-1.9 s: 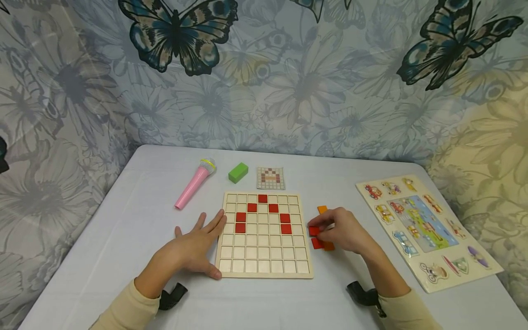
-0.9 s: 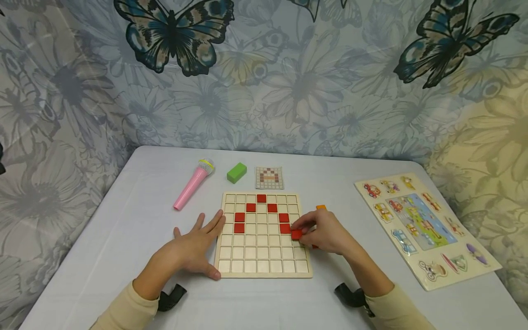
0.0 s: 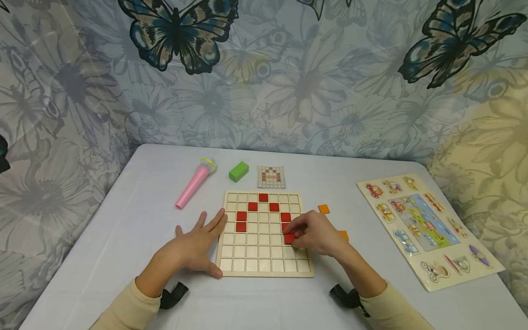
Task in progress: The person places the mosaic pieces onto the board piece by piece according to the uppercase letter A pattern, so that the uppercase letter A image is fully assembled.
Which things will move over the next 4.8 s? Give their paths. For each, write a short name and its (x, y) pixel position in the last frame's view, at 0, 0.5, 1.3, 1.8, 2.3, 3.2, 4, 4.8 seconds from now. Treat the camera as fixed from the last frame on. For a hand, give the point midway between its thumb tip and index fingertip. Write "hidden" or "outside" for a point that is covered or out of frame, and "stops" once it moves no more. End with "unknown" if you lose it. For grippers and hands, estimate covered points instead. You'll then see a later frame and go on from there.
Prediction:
right hand: (298, 241) (297, 242) (295, 242) (301, 238) (319, 233) (325, 244) (325, 243) (322, 239)

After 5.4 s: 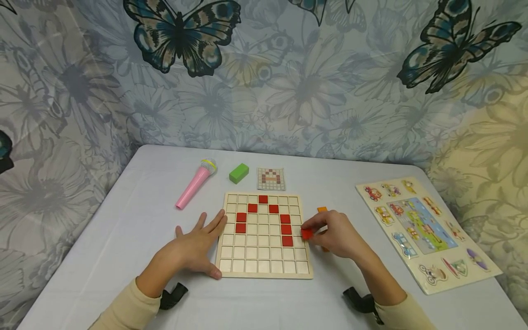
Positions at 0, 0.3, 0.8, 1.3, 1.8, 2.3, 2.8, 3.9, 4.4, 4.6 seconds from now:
red square mosaic tile: (307, 235) (301, 234) (289, 234) (276, 236) (267, 237) (255, 238) (247, 237) (240, 239) stops
right hand: (313, 236) (308, 236) (297, 236) (283, 238) (272, 240) (261, 240) (253, 241) (247, 242) stops

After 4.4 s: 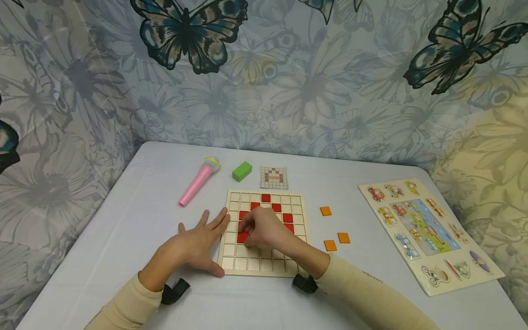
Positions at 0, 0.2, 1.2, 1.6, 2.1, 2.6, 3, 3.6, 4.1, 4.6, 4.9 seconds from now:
right hand: (250, 240) (250, 240) (267, 226) (285, 212) (303, 203) (316, 197) (324, 197) (331, 209) (333, 214) stops

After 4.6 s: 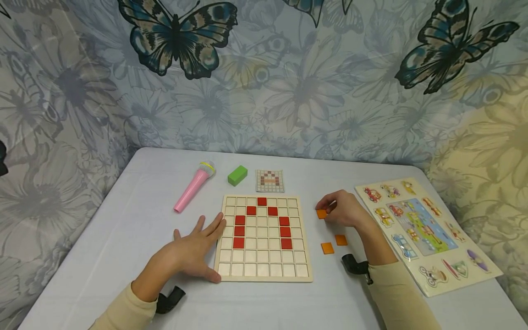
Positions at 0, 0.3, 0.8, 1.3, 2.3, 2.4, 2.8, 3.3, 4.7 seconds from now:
orange square mosaic tile: (323, 214) (322, 214) (319, 213) (311, 211) (291, 213) (289, 214) (279, 218) (266, 223) (250, 230)
right hand: (330, 216) (330, 216) (327, 214) (317, 213) (299, 215) (296, 217) (286, 221) (273, 227) (257, 234)

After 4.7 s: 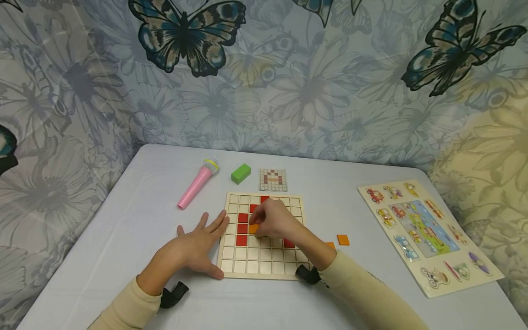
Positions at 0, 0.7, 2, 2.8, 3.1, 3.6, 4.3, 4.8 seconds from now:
orange square mosaic tile: (331, 246) (331, 246) (331, 246) (331, 246) (331, 246) (330, 246) (326, 245) (319, 239)
right hand: (260, 232) (261, 232) (301, 223) (329, 244) (333, 248) (336, 250) (332, 249) (325, 242)

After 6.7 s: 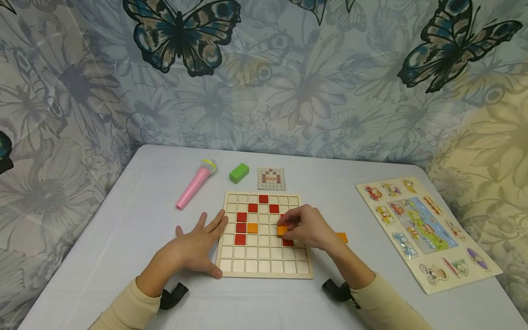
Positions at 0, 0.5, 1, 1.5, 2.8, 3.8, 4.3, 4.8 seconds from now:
orange square mosaic tile: (281, 230) (273, 228) (268, 228) stops
right hand: (289, 233) (279, 231) (273, 231) (271, 232) (269, 233) (274, 225) (293, 224) (309, 223)

